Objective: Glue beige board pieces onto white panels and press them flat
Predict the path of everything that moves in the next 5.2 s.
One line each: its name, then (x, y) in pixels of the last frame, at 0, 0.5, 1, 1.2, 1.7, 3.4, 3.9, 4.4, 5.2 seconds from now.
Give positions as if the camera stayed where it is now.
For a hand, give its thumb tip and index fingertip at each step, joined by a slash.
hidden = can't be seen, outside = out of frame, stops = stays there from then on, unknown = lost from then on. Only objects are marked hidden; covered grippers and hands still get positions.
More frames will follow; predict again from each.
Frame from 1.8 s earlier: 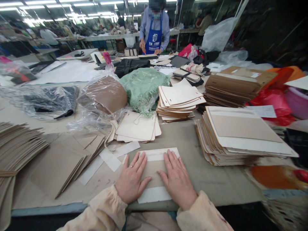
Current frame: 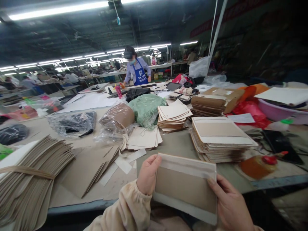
white panel with beige board and strip attached: (185, 186) (197, 205) (203, 216) (203, 216) (207, 205) hidden hidden (220, 130) (220, 130)
beige board piece: (84, 168) (84, 168) (84, 168) (84, 168) (84, 168) (93, 162) (83, 168) (166, 171) (169, 169)
amber glue bottle with red nozzle: (255, 166) (255, 166) (255, 166) (255, 166) (255, 166) hidden hidden (237, 197) (195, 186)
left hand: (162, 156)/(165, 161) (176, 167)/(176, 172) (181, 172)/(180, 180) (180, 173)/(180, 180) (186, 184)/(191, 185) (103, 177)/(94, 167) (85, 186)/(83, 184) (150, 177)/(156, 176) (155, 194)/(161, 179)
right hand: (209, 179)/(206, 173) (229, 195)/(220, 185) (235, 193)/(223, 187) (235, 192)/(222, 188) (241, 182)/(230, 186) unknown

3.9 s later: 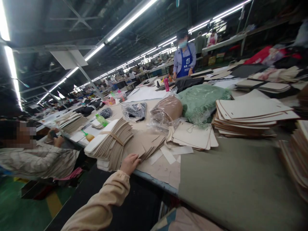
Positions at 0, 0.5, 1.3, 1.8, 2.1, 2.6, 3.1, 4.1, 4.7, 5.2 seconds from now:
beige board piece: (141, 145) (256, 193) (232, 181) (228, 175) (232, 177) (236, 179) (237, 179) (236, 180) (241, 184) (249, 189)
amber glue bottle with red nozzle: hidden outside (278, 230) (240, 203) (232, 197) outside (218, 188) (258, 229) outside outside
left hand: (140, 159)/(139, 156) (203, 180)/(214, 184) (201, 198)/(212, 188) (199, 196)/(210, 190) (200, 196)/(211, 190) (199, 195)/(210, 191) (201, 194)/(213, 194) (200, 192)/(207, 196) stops

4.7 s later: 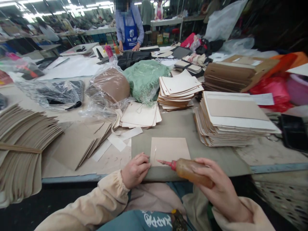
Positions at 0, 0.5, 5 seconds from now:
beige board piece: (170, 152) (172, 153) (187, 159)
amber glue bottle with red nozzle: (193, 171) (223, 171) (260, 157)
left hand: (147, 167)/(153, 167) (148, 167)/(153, 168) (154, 158)/(154, 164)
right hand: (199, 178)/(196, 174) (228, 178)/(222, 172) (205, 186)/(194, 173)

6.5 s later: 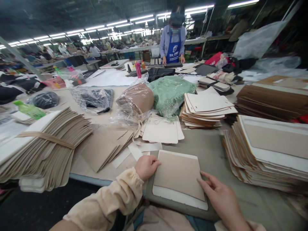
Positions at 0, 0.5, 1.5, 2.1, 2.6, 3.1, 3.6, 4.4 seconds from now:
left hand: (160, 162)/(157, 166) (160, 161)/(157, 165) (160, 161)/(156, 164) (160, 161)/(156, 164) (160, 160)/(157, 164) (160, 160)/(157, 164) (161, 161)/(157, 163) (208, 199)/(196, 169)
right hand: (201, 179)/(200, 174) (200, 176)/(200, 181) (199, 174)/(201, 178) (199, 174)/(201, 179) (199, 173)/(201, 178) (199, 173)/(202, 179) (199, 173)/(203, 178) (197, 173)/(206, 182)

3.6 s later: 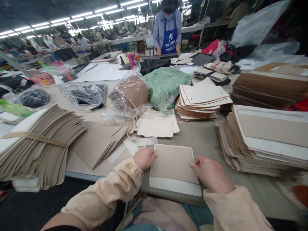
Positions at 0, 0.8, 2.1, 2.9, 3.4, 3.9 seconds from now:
amber glue bottle with red nozzle: (302, 192) (302, 192) (302, 192) (221, 174) (182, 166) (184, 163)
left hand: (156, 154)/(153, 157) (202, 188)/(191, 160) (162, 174)/(166, 155) (158, 178)/(162, 171) stops
right hand: (194, 164)/(198, 168) (192, 164)/(201, 172) outside unknown

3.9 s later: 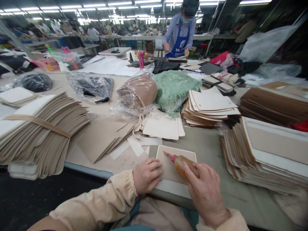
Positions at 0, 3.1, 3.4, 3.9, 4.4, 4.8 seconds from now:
amber glue bottle with red nozzle: (186, 167) outside stops
thin white strip: (150, 141) (167, 172) (183, 192) (170, 194) (164, 190) (167, 197)
left hand: (161, 179)/(165, 173) (181, 168)/(175, 170) (187, 187)/(182, 189) (179, 188)/(177, 192) (170, 182)/(167, 186) (180, 193)/(177, 197)
right hand: (194, 175)/(184, 165) (250, 208)/(279, 197) (191, 183)/(195, 166) (223, 196)/(225, 181) (203, 206)/(209, 221) (194, 211)/(193, 174)

